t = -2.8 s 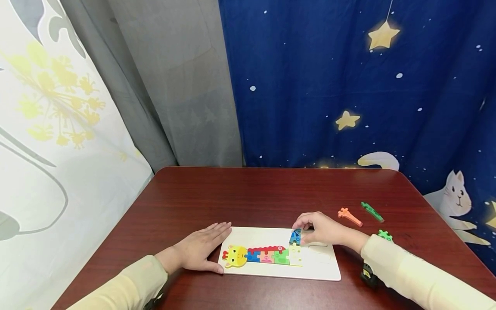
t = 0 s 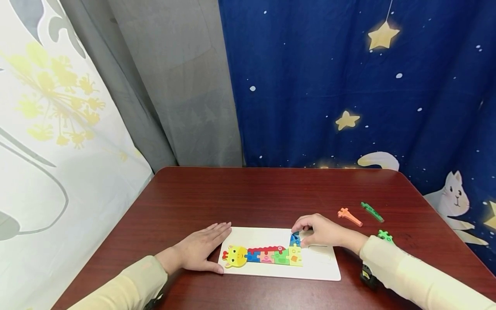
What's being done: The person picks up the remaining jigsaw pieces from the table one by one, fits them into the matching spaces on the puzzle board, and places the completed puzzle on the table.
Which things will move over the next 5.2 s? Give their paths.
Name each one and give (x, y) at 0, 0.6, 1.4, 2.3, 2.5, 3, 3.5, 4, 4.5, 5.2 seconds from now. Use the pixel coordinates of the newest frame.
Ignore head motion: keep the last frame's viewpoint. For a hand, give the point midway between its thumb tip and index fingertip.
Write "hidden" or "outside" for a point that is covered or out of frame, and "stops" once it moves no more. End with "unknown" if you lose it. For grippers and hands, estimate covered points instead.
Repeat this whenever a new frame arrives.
right hand: (291, 240) (291, 239) (292, 233) (304, 218) (309, 217) (327, 214) (346, 216) (356, 222) (365, 234) (374, 248)

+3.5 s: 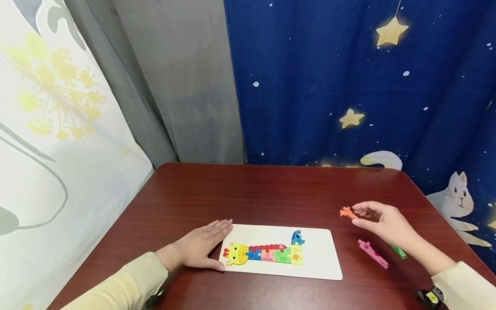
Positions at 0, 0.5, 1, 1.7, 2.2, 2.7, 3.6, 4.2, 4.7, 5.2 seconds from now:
pink giraffe leg puzzle piece: (373, 253) (373, 253) (373, 253) (373, 253) (373, 253) (373, 253) (371, 252) (371, 252) (372, 249) (367, 241)
right hand: (349, 216) (359, 222) (368, 234) (377, 248) (377, 255) (375, 260) (374, 262) (375, 262) (376, 259) (372, 251)

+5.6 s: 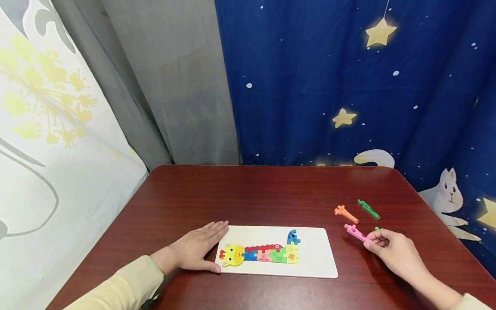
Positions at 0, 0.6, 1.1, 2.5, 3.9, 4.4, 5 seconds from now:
pink giraffe leg puzzle piece: (359, 234) (348, 230) (337, 231) (313, 250) (312, 258) stops
right hand: (362, 244) (351, 238) (341, 238) (317, 254) (316, 262) stops

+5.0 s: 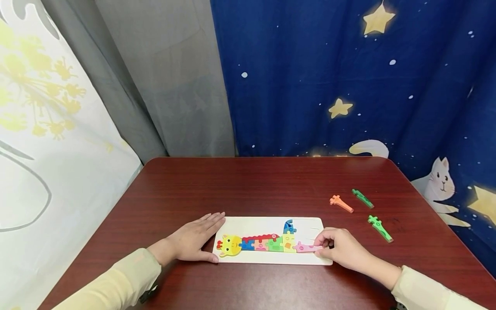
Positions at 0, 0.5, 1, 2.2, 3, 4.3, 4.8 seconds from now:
right hand: (312, 251) (311, 253) (311, 253) (317, 239) (350, 219) (381, 231) (379, 234)

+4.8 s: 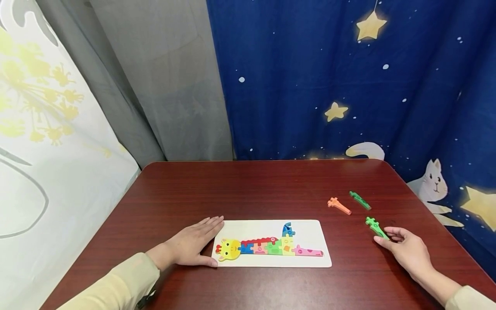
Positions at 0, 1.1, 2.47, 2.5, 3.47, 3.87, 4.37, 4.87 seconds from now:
light green giraffe leg puzzle piece: (377, 228) (377, 228) (375, 226) (374, 225) (357, 213) (348, 212) (334, 214) (321, 221)
right hand: (376, 235) (378, 234) (377, 232) (377, 232) (357, 219) (348, 218) (335, 219) (323, 225)

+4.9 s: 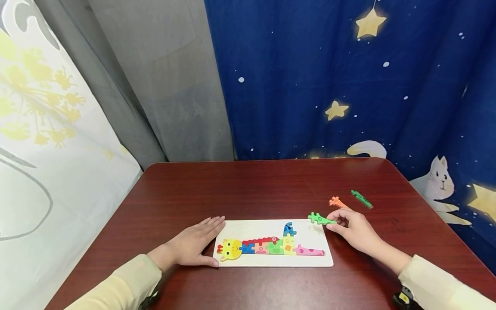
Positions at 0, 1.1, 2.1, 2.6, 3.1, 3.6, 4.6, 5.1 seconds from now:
light green giraffe leg puzzle piece: (322, 220) (308, 237) (306, 240) stops
right hand: (324, 224) (310, 240) (307, 243) stops

